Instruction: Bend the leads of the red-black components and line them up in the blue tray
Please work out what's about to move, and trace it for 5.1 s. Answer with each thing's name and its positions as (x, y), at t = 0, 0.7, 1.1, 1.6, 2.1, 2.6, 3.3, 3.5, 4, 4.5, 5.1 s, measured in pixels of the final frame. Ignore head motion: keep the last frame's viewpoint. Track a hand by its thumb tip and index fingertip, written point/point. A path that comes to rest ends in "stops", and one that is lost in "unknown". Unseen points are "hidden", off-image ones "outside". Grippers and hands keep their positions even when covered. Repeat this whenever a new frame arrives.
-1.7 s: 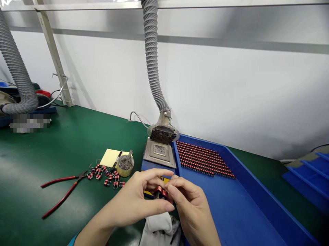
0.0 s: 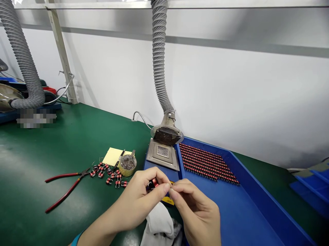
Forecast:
pair of red-black components: (153, 184) hidden hidden (156, 196) (154, 202) (155, 204) (156, 197) (156, 199) (156, 204) (156, 200) hidden
left hand: (171, 183)/(170, 192) (168, 191)/(173, 203) (169, 194)/(172, 206) (170, 191)/(173, 203) (171, 193)/(175, 206) (169, 192)/(175, 202) (172, 194)/(172, 208) (173, 196)/(176, 208) (171, 194)/(175, 207) (173, 196)/(174, 210) (170, 198)/(176, 213)
right hand: (170, 188)/(170, 195) (187, 189)/(181, 208) (180, 189)/(178, 212) (177, 198)/(174, 195) (179, 196)/(178, 193) (181, 194)/(179, 198) (177, 200)/(177, 200) (179, 198)/(175, 203) (180, 201)/(176, 200) (179, 200)/(181, 197) (184, 190)/(181, 217)

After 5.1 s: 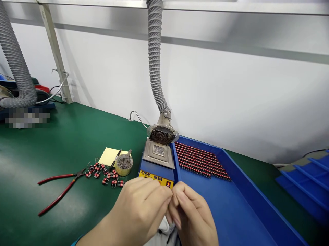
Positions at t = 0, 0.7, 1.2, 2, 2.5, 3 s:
pair of red-black components: hidden hidden (153, 200) (152, 199) (157, 180) (150, 182)
left hand: (165, 195)/(171, 209) (166, 197)/(172, 210) (167, 192)/(171, 205) (171, 197)/(169, 211) (168, 187)/(165, 160) (157, 168)/(156, 172)
right hand: (178, 186)/(175, 213) (185, 186)/(184, 220) (175, 197)/(170, 198) (183, 193)/(179, 204) (170, 181)/(166, 177) (154, 183)/(156, 179)

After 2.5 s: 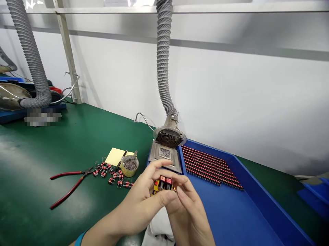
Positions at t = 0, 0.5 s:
pair of red-black components: (165, 183) (158, 184)
left hand: (177, 191)/(174, 164) (165, 171)/(164, 175)
right hand: (179, 185)/(175, 181) (162, 186)/(164, 182)

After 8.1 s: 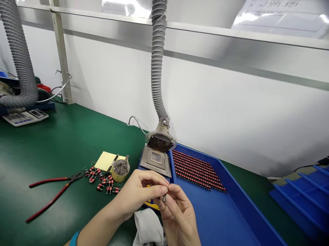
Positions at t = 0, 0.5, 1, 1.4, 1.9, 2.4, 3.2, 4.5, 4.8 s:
pair of red-black components: (163, 197) (169, 196) (160, 194) (170, 197) (167, 210) (167, 209) (168, 205) (156, 196) (154, 195)
left hand: (171, 190)/(170, 188) (152, 167)/(154, 172) (148, 167)/(147, 170) (181, 208)/(176, 176) (181, 230)/(179, 183) (180, 229)/(182, 189) (176, 215)/(183, 195) (172, 197)/(171, 208) (171, 194)/(169, 205)
right hand: (167, 193)/(168, 188) (175, 199)/(176, 193) (165, 198)/(168, 193) (186, 197)/(182, 192) (200, 194)/(195, 207) (178, 200)/(174, 210) (180, 199)/(179, 213) (172, 198)/(172, 205) (175, 203)/(177, 197)

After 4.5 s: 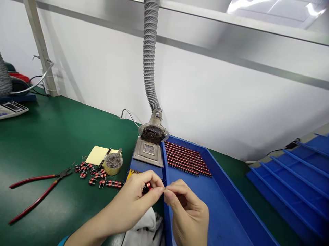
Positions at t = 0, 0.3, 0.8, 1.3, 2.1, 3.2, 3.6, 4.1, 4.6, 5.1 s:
pair of red-black components: (148, 187) (145, 186) (146, 187) (150, 198) (148, 200) (148, 198) (149, 202) stops
left hand: (164, 186)/(162, 197) (162, 184)/(160, 194) (163, 186)/(160, 195) (164, 196)/(163, 210) (162, 193)/(163, 205) (162, 192)/(164, 204) (162, 194)/(165, 206) stops
right hand: (164, 187)/(164, 194) (167, 191)/(168, 186) (162, 200)/(161, 204) (171, 191)/(167, 205) (169, 199)/(168, 196) (169, 199)/(167, 194) (170, 199)/(170, 197) (170, 199)/(169, 200) (172, 200)/(172, 198) (172, 197)/(171, 205)

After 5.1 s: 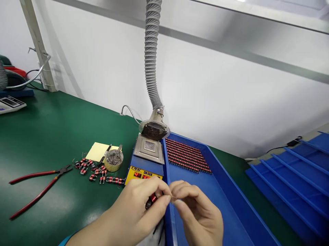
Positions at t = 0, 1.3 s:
pair of red-black components: (152, 200) (148, 185)
left hand: (166, 193)/(168, 205) (156, 164)/(154, 170)
right hand: (176, 195)/(174, 204) (153, 188)/(154, 181)

